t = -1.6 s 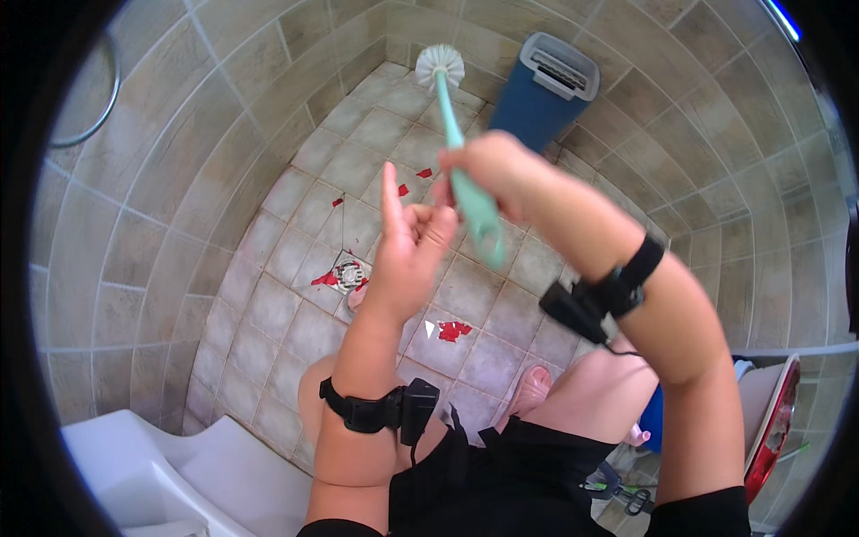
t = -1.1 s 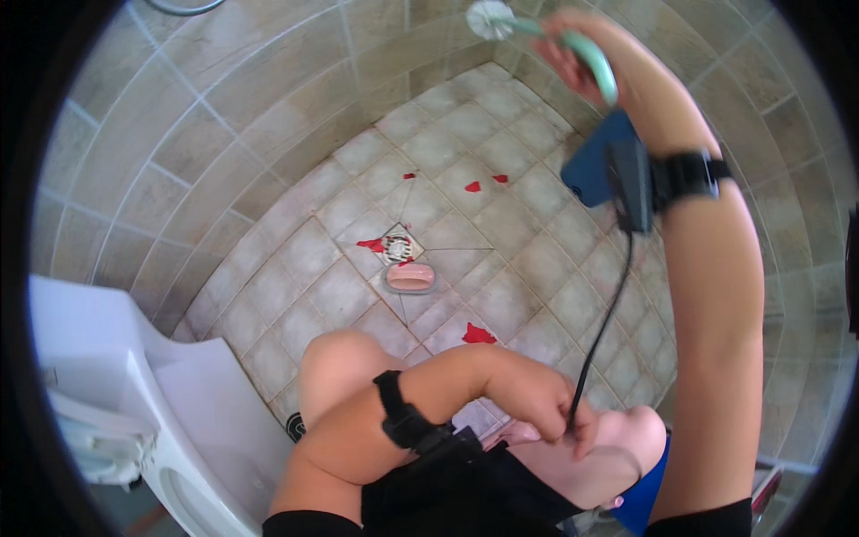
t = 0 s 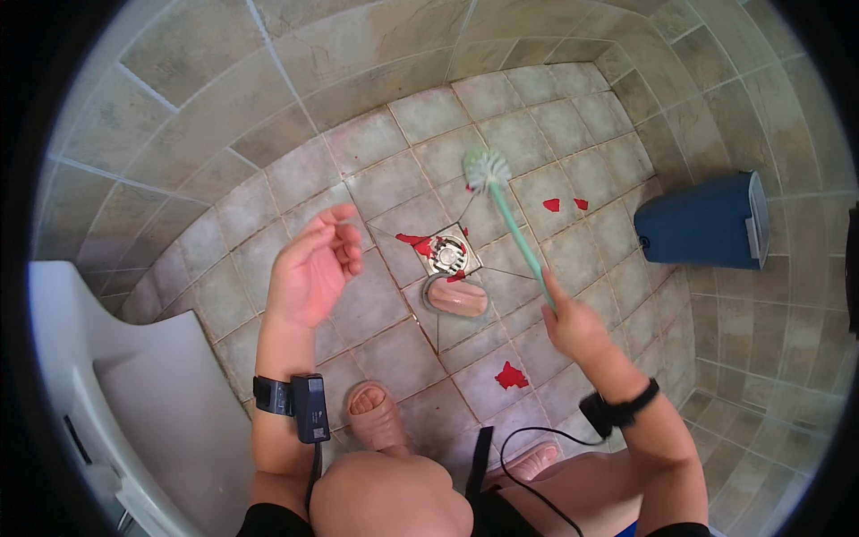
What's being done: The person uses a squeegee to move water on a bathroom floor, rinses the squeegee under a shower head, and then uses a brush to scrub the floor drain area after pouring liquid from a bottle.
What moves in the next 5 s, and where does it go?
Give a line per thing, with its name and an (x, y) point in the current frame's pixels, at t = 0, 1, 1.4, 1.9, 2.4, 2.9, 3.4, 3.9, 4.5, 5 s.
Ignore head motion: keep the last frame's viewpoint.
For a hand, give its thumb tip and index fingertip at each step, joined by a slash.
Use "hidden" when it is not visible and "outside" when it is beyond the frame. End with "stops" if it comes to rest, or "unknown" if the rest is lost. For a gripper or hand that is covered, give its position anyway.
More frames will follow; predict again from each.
mint green long-handled toilet brush: (514, 228) (522, 244) (574, 191) (640, 243) (654, 220) (640, 208) (595, 243) (609, 211) (391, 208) (472, 154)
left hand: (329, 229)/(350, 210) (255, 231)/(265, 210) (237, 216)/(246, 195) (354, 183)/(363, 178) (375, 201)/(386, 199) (324, 219)/(333, 213) (365, 217)/(374, 212) (313, 241)/(324, 236) (275, 267)/(288, 259) (276, 267)/(289, 257)
right hand: (551, 308)/(553, 269) (572, 306)/(576, 276) (596, 242)/(604, 231) (631, 281)/(639, 280) (645, 231)/(645, 243) (618, 226)/(622, 234) (602, 306)/(606, 299) (610, 255)/(619, 250) (450, 250)/(443, 218) (480, 213)/(489, 186)

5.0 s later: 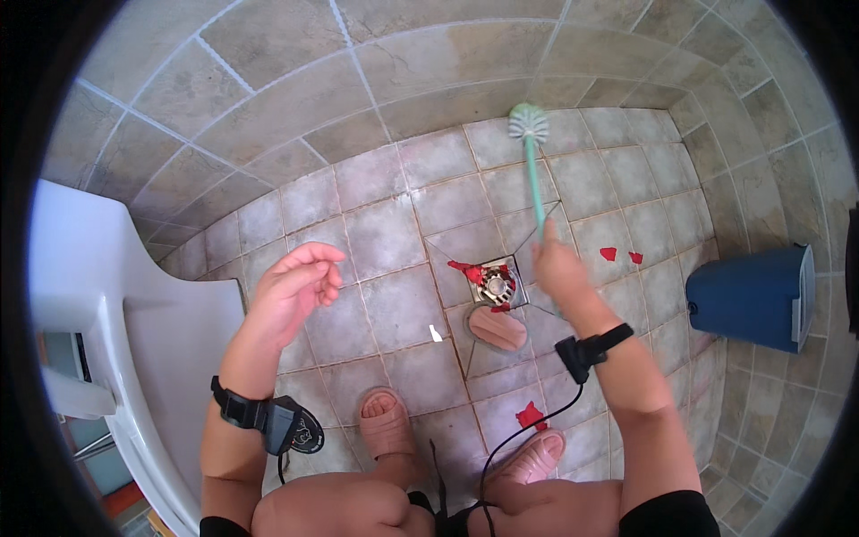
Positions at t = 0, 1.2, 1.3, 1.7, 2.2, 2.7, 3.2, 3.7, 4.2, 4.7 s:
mint green long-handled toilet brush: (536, 191) (550, 180) (524, 192) (486, 194) (507, 206) (547, 197) (479, 226) (481, 284) (560, 268) (510, 320)
left hand: (323, 266)/(338, 260) (306, 266)/(320, 259) (310, 264)/(323, 258) (374, 252)/(388, 248) (346, 256)/(360, 254) (333, 259)/(345, 254) (339, 253)/(352, 249) (318, 250)/(333, 243) (329, 247)/(345, 240) (305, 250)/(319, 241)
right hand: (535, 251)/(548, 226) (573, 226)/(576, 208) (549, 240)/(555, 219) (526, 242)/(529, 220) (515, 245)/(530, 226) (566, 234)/(578, 219) (527, 275)/(537, 246) (544, 334)/(548, 303) (571, 342)/(578, 313) (556, 374)/(560, 350)

